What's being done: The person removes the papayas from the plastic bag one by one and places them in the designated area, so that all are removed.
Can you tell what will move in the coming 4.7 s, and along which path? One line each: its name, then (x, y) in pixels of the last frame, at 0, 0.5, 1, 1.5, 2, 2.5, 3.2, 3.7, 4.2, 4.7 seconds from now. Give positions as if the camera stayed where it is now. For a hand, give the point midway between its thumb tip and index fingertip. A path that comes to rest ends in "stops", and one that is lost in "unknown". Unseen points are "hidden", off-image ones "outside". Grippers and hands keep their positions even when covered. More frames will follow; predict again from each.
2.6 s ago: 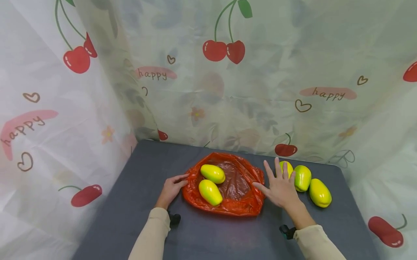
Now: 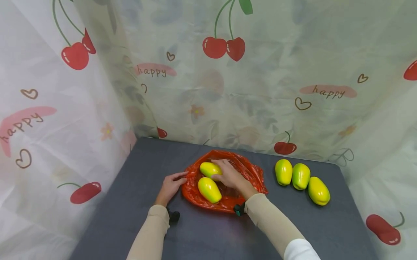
yellow-green papaya: (212, 170) (212, 170) (214, 169) (220, 167) (231, 169) (242, 171) (266, 176) (282, 186) (286, 196) (287, 197)
right hand: (211, 166) (212, 167) (215, 166) (221, 163) (232, 166) (243, 168) (266, 174) (282, 184) (286, 193) (287, 193)

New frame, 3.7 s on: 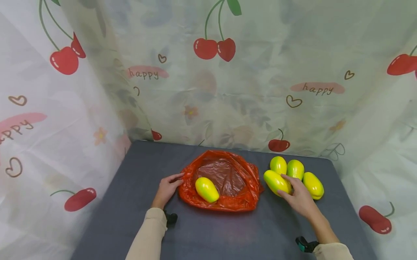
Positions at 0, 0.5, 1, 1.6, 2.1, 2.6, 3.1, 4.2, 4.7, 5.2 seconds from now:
yellow-green papaya: (277, 183) (281, 192) stops
right hand: (277, 181) (281, 189) (283, 190) (282, 188) (279, 180) (264, 174) (246, 173) (216, 181) (210, 182) (204, 183)

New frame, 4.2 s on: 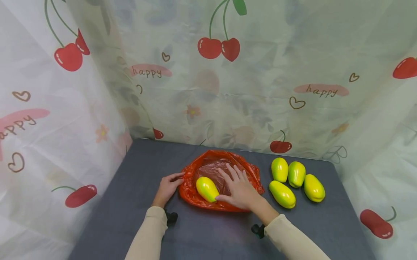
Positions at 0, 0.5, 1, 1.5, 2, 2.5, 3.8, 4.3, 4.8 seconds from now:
yellow-green papaya: (208, 189) (208, 189) (207, 189) (208, 189) (207, 189) (208, 188) (241, 182) (260, 179) (279, 179)
right hand: (217, 181) (211, 182) (204, 182) (203, 182) (203, 182) (205, 180) (238, 173) (258, 169) (278, 170)

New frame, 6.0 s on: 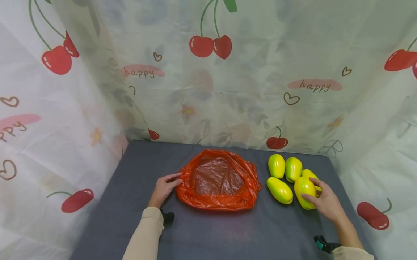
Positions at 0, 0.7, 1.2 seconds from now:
yellow-green papaya: (306, 193) (303, 200) (303, 202)
right hand: (302, 184) (299, 191) (301, 193)

